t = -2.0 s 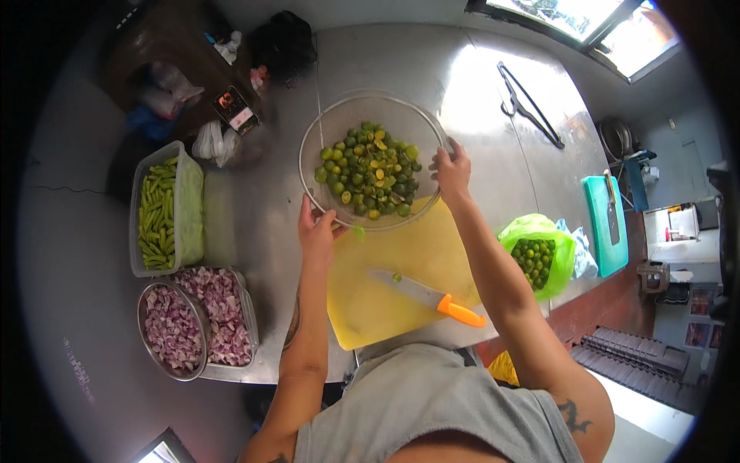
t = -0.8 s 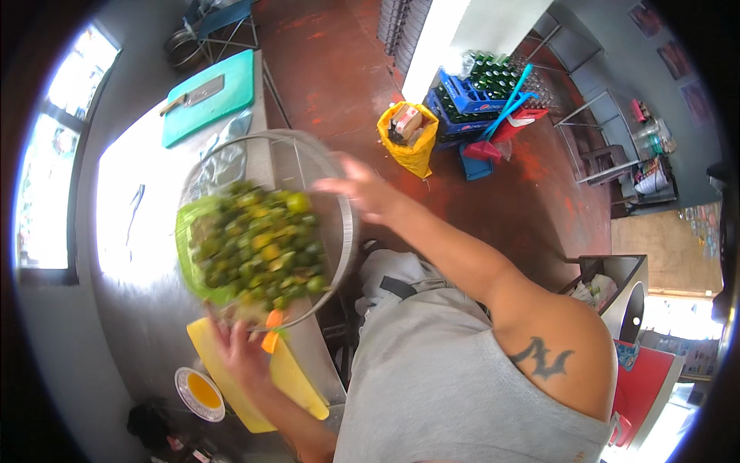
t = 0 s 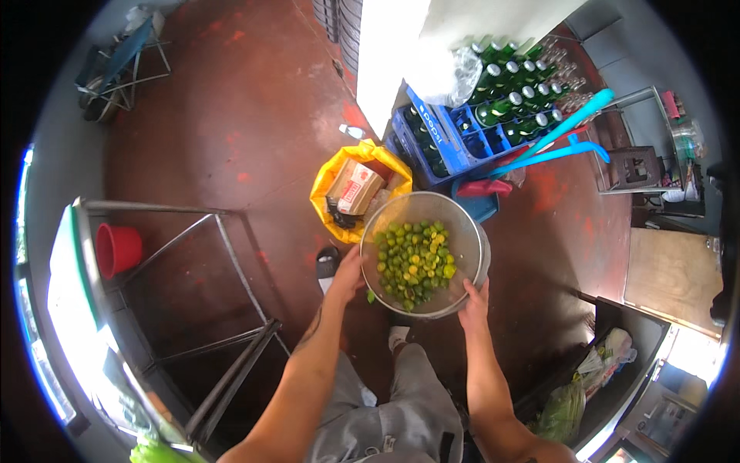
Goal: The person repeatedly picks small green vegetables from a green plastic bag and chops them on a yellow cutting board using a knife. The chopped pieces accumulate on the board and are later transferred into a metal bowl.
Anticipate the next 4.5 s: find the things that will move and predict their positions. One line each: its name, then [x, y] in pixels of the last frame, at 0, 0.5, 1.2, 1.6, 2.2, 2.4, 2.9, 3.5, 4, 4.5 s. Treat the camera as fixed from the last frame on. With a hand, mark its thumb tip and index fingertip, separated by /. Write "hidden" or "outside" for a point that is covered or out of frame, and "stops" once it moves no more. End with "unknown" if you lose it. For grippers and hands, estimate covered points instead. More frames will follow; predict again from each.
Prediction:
round metal mesh strainer: [423, 255] [414, 242] [391, 230] [375, 231] [388, 211] [391, 209] [391, 201] [407, 180] [426, 181] [356, 172]
yellow plastic trash bag: [358, 191] [358, 190] [355, 219] [362, 217] [356, 209] [352, 216] [356, 212] [356, 195] [349, 202] [367, 239]
left hand: [365, 258]/[366, 243] [333, 235]/[341, 232] [309, 239]/[306, 237] [353, 185]/[360, 180] [319, 197]/[308, 195] [320, 241]/[316, 250] [334, 236]/[339, 241] [340, 209]/[335, 218] [330, 219]/[311, 238] [366, 320]/[363, 320]
right hand: [465, 282]/[476, 266] [439, 270]/[459, 266] [395, 262]/[411, 243] [369, 281]/[378, 255] [391, 258]/[404, 233] [389, 260]/[405, 236] [402, 236]/[412, 214] [435, 218]/[447, 195] [481, 205]/[505, 177] [440, 158]/[433, 139]

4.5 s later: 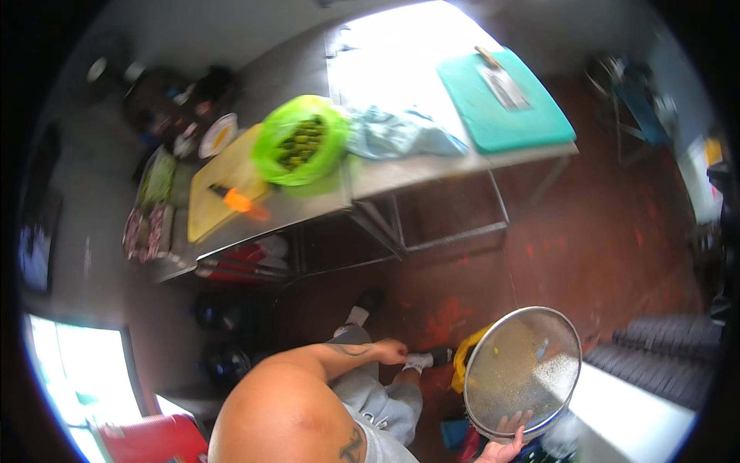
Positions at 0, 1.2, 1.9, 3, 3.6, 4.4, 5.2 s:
round metal mesh strainer: [523, 374] [279, 188] [276, 162] [246, 149] [190, 145] [229, 126] [228, 129]
patterned bowl of juice: [217, 135] [228, 146] [211, 149] [187, 183] [204, 168] [256, 140] [227, 131]
left hand: [407, 362]/[403, 355] [217, 162]/[222, 158] [202, 167]/[205, 164] [186, 197]/[187, 199] [196, 184]/[199, 180] [230, 150]/[240, 146] [291, 158]/[301, 149]
right hand: [524, 426]/[533, 420] [348, 291]/[363, 277] [350, 237]/[367, 229] [309, 181]/[326, 168] [220, 143]/[233, 131] [268, 135]/[281, 124] [239, 214]/[239, 204]

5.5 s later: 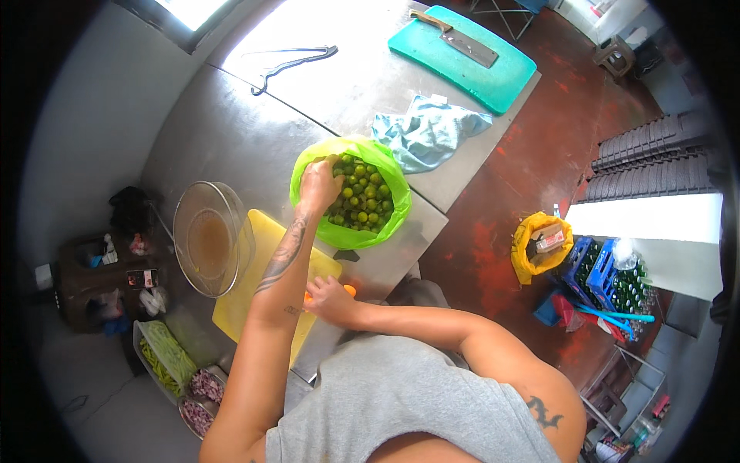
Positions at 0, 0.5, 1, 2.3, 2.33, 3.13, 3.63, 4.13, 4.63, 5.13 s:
orange-handled knife: [306, 296] [315, 303] [301, 324] [306, 309] [306, 309] [319, 301] [330, 300] [306, 301] [302, 325] [285, 326]
small green calamansi: [336, 171] [276, 283] [293, 323] [293, 304] [292, 304] [209, 247] stops
small green calamansi: hidden hidden hidden hidden hidden hidden [342, 170] [247, 299] [299, 321] [298, 319]
left hand: [340, 176]/[336, 160] [285, 284]/[275, 278] [299, 315]/[294, 313] [301, 303]/[291, 297] [297, 303]/[287, 298] [212, 249]/[207, 243] [343, 170]/[346, 154] [259, 295]/[250, 293] [303, 321]/[295, 319] [305, 319]/[296, 316]
right hand: [311, 305]/[309, 303] [339, 305]/[329, 298] [341, 320]/[330, 312] [341, 311]/[339, 306] [341, 311]/[339, 305] [342, 305]/[341, 300] [341, 306]/[336, 302] [341, 306]/[335, 300] [342, 318]/[335, 310] [321, 320]/[316, 314]

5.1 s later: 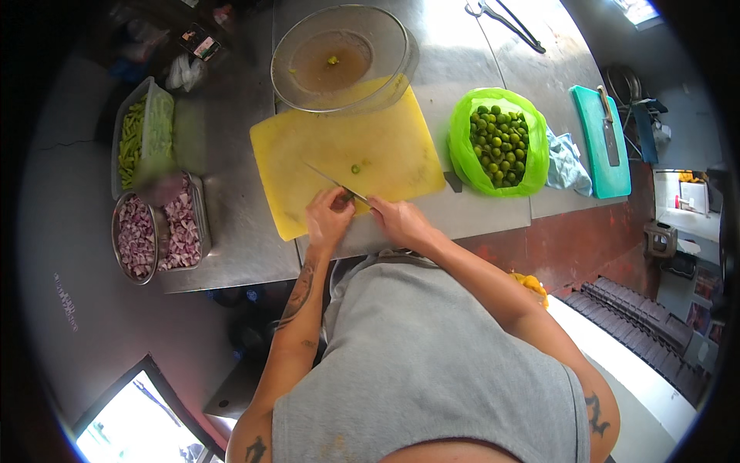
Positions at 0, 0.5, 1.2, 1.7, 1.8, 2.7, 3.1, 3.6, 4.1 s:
orange-handled knife: [353, 192] [393, 185] [383, 186] [389, 193] [389, 191] [378, 200] [352, 187] [393, 182] [388, 185]
small green calamansi: [345, 197] [323, 99] [322, 62] hidden hidden hidden hidden hidden hidden
small green calamansi: hidden hidden hidden [487, 122] [483, 117] [346, 193] [348, 194] [322, 141] [321, 75]
left hand: [351, 202]/[346, 191] [323, 106]/[319, 95] [329, 69]/[319, 56] [484, 125]/[491, 118] [481, 124]/[485, 114] [353, 197]/[347, 192] [353, 199]/[348, 192] [323, 142]/[321, 137] [319, 80]/[319, 71]
right hand: [377, 214]/[375, 205] [416, 209]/[414, 205] [400, 206]/[397, 200] [392, 202]/[385, 197] [392, 198]/[384, 192] [404, 227]/[407, 218] [378, 211]/[379, 202] [416, 211]/[422, 208] [405, 213]/[409, 209]

